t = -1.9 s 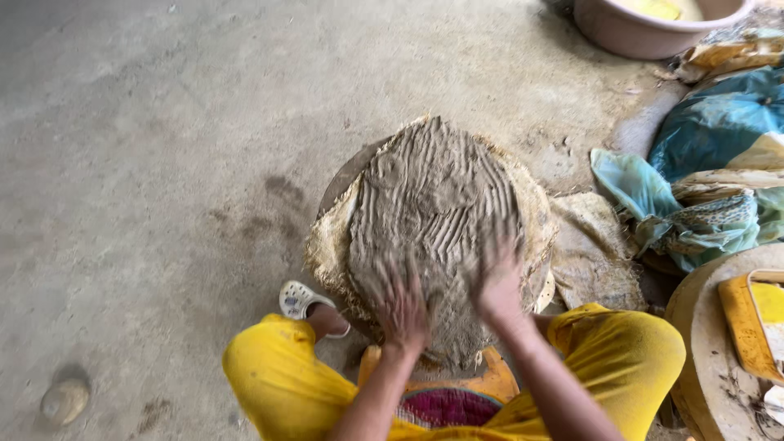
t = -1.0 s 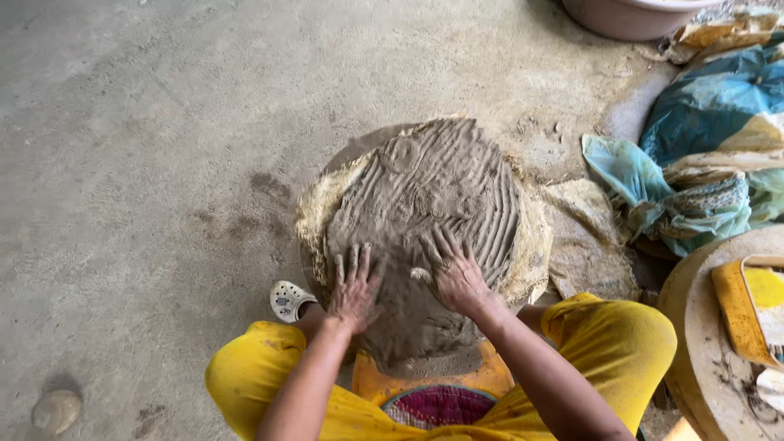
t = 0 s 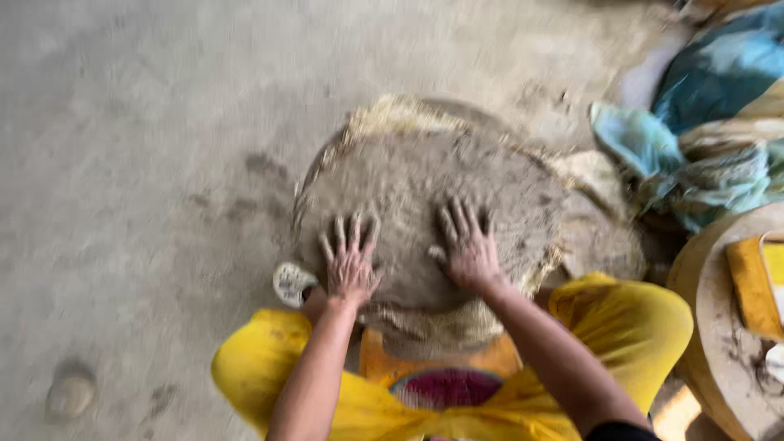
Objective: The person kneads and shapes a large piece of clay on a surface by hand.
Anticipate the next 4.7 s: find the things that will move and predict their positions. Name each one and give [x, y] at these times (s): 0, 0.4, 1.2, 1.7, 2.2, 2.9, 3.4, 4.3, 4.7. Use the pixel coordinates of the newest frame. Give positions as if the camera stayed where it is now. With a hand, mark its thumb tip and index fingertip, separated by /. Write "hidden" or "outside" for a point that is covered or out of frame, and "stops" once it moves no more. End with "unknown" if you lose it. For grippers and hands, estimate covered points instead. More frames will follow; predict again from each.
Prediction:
grey clay slab: [429, 220] [415, 238] [415, 238] [417, 234] [418, 238] [419, 233] [422, 239] [428, 235] [425, 233]
frayed woven sack cloth: [426, 223] [417, 240] stops
round pottery turntable: [424, 225] [417, 242] stops
left hand: [389, 269]/[375, 222] [346, 264]/[369, 238] [364, 270]/[365, 245] [347, 258]/[366, 234] [355, 264]/[368, 240] [375, 262]/[369, 233] [380, 279]/[370, 243] [425, 195]/[394, 156] [393, 237]/[358, 198]
right hand: [429, 244]/[443, 202] [466, 135]/[488, 79] [452, 191]/[469, 140] [431, 242]/[450, 198] [424, 270]/[405, 250] [409, 210]/[426, 166] [412, 269]/[410, 230] [462, 240]/[477, 205] [462, 239]/[477, 205]

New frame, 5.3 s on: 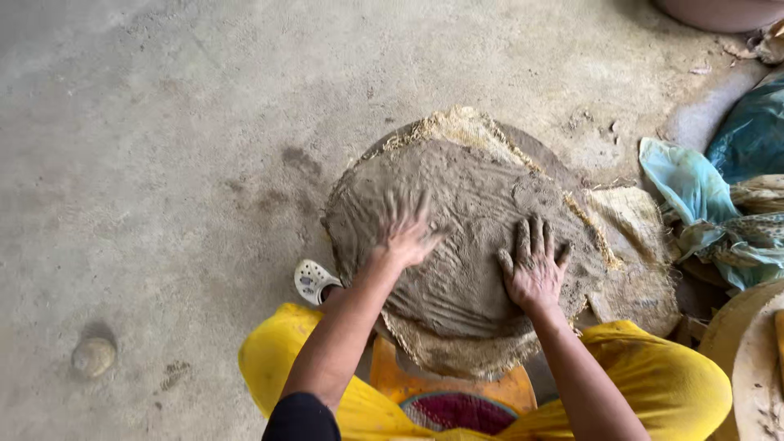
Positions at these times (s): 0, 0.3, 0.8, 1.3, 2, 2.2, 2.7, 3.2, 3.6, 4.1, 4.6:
left hand: [452, 224]/[424, 185] [467, 253]/[443, 206] [431, 202]/[386, 160] [433, 230]/[393, 188] [437, 225]/[411, 174] [446, 248]/[414, 201] [455, 250]/[431, 197] [459, 257]/[434, 213] [445, 244]/[416, 201] [466, 249]/[449, 196] [449, 256]/[419, 213]
right hand: [500, 249]/[525, 219] [501, 248]/[528, 218] [504, 234]/[525, 201] [504, 242]/[530, 213] [499, 240]/[517, 207] [500, 239]/[520, 208] [499, 251]/[526, 224] [508, 227]/[532, 190] [489, 233]/[509, 198] [490, 239]/[511, 205] [493, 232]/[516, 200]

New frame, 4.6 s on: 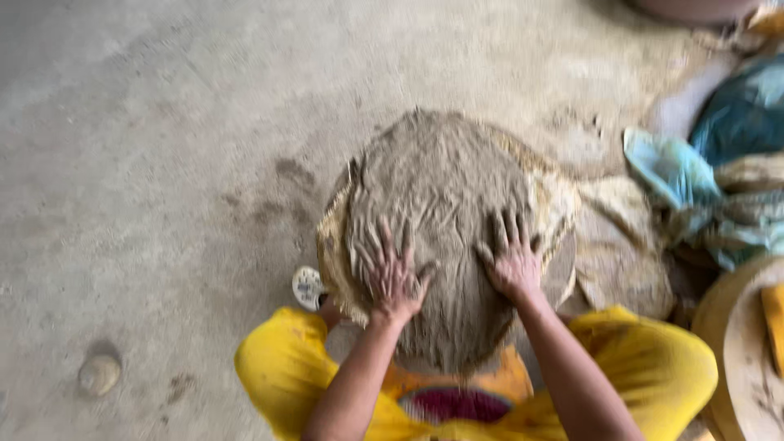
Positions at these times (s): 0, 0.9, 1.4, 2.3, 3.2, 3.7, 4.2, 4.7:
left hand: [435, 267]/[403, 227] [397, 266]/[384, 239] [397, 264]/[379, 233] [390, 259]/[378, 230] [430, 265]/[403, 228] [404, 256]/[385, 218] [403, 247]/[387, 216] [407, 255]/[390, 221]
right hand: [475, 242]/[495, 210] [400, 256]/[420, 214] [436, 244]/[456, 209] [430, 265]/[445, 224] [468, 248]/[483, 228] [446, 280]/[454, 248] [459, 235]/[453, 227] [407, 357]/[412, 313]

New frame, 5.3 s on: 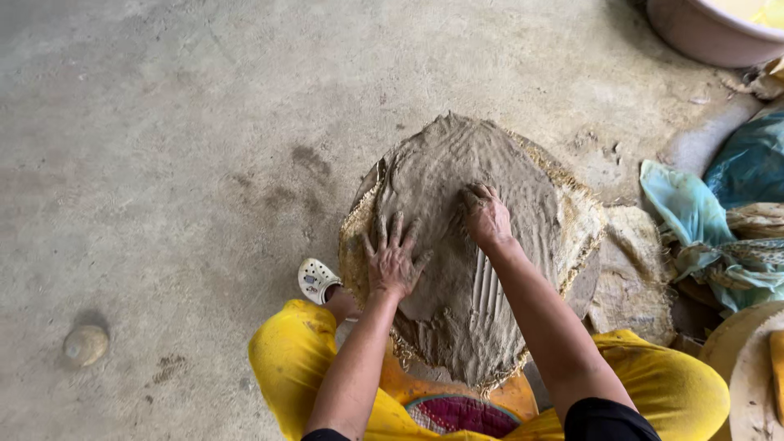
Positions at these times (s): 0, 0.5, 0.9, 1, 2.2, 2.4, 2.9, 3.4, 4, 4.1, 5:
grey clay slab: [463, 245] [469, 232] [470, 242] [470, 241] [475, 240] [476, 236] [464, 242] [468, 235] [463, 236] [466, 231] [471, 237]
left hand: [429, 256]/[414, 220] [433, 250]/[416, 215] [438, 259]/[421, 223] [439, 262]/[421, 225] [440, 250]/[409, 211] [474, 283]/[441, 237] [472, 293]/[443, 248] [461, 306]/[439, 262] [436, 289]/[413, 244] [433, 274]/[412, 226] [419, 245]/[399, 208]
right hand: [468, 197]/[463, 190] [478, 329]/[459, 302] [449, 384]/[433, 338] [461, 379]/[444, 332] [482, 287]/[503, 250] [479, 285]/[496, 252] [480, 282]/[499, 248] [463, 285]/[482, 249] [490, 241]/[509, 209] [495, 245]/[515, 211] [505, 251]/[521, 228]

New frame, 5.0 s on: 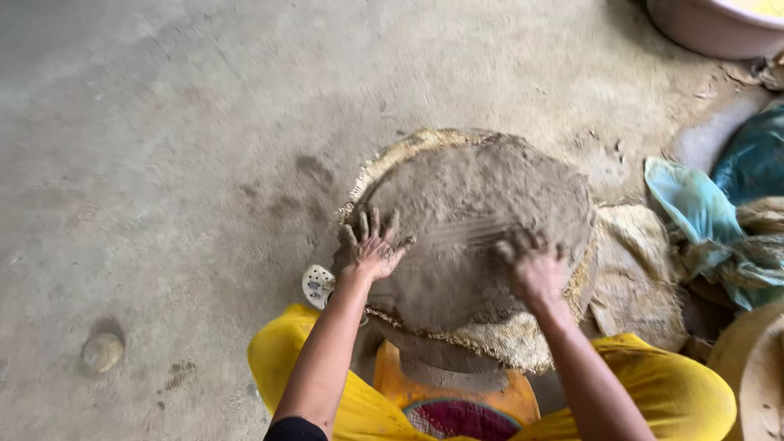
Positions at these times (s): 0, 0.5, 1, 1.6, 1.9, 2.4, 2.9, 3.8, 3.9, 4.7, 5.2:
frayed woven sack cloth: [466, 245] [471, 244] [480, 252] [480, 252] [480, 252] [480, 252] [480, 252] [473, 243] [470, 255] [481, 237] [489, 238]
round pottery turntable: [468, 250] [472, 249] [478, 254] [478, 254] [478, 254] [478, 254] [478, 254] [471, 245] [468, 258] [477, 240] [483, 241]
left hand: [414, 242]/[395, 207] [438, 243]/[420, 198] [470, 218]/[460, 169] [457, 252]/[440, 211] [411, 253]/[400, 217] [414, 246]/[405, 216] [415, 252]/[405, 219] [437, 274]/[422, 235] [437, 273]/[421, 234] [436, 252]/[419, 216] [446, 261]/[429, 215]
right hand: [499, 246]/[516, 223] [504, 242]/[526, 212] [506, 239]/[532, 211] [503, 238]/[531, 211] [503, 246]/[529, 217] [438, 235]/[456, 196] [425, 261]/[439, 225] [462, 238]/[480, 203] [459, 239]/[480, 202] [447, 290]/[465, 243] [465, 275]/[477, 229]

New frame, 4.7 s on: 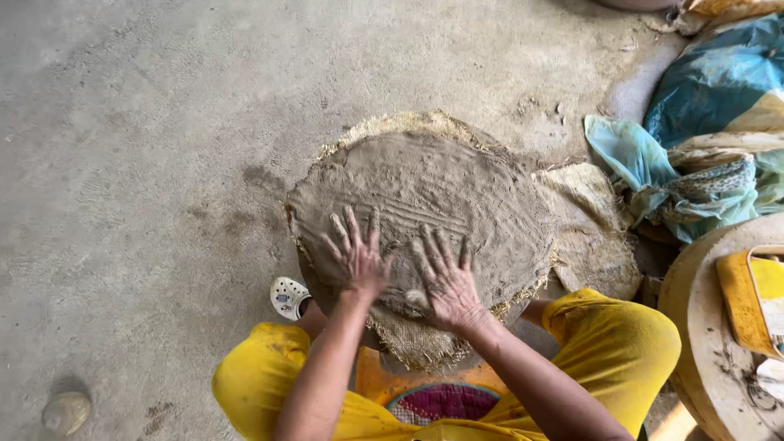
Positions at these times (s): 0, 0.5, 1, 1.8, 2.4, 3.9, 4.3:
grey clay slab: [421, 225] [429, 229] [426, 237] [427, 231] [430, 223] [431, 236] [430, 241]
left hand: [395, 252]/[373, 219] [406, 260]/[381, 217] [405, 247]/[376, 209] [436, 280]/[402, 234] [446, 285]/[423, 240] [397, 279]/[384, 247] [398, 279]/[386, 245]
right hand: [406, 291]/[417, 241] [422, 273]/[428, 225] [439, 250]/[450, 210] [461, 243]/[482, 209] [460, 235]/[484, 204] [401, 240]/[421, 196] [431, 212]/[454, 173]

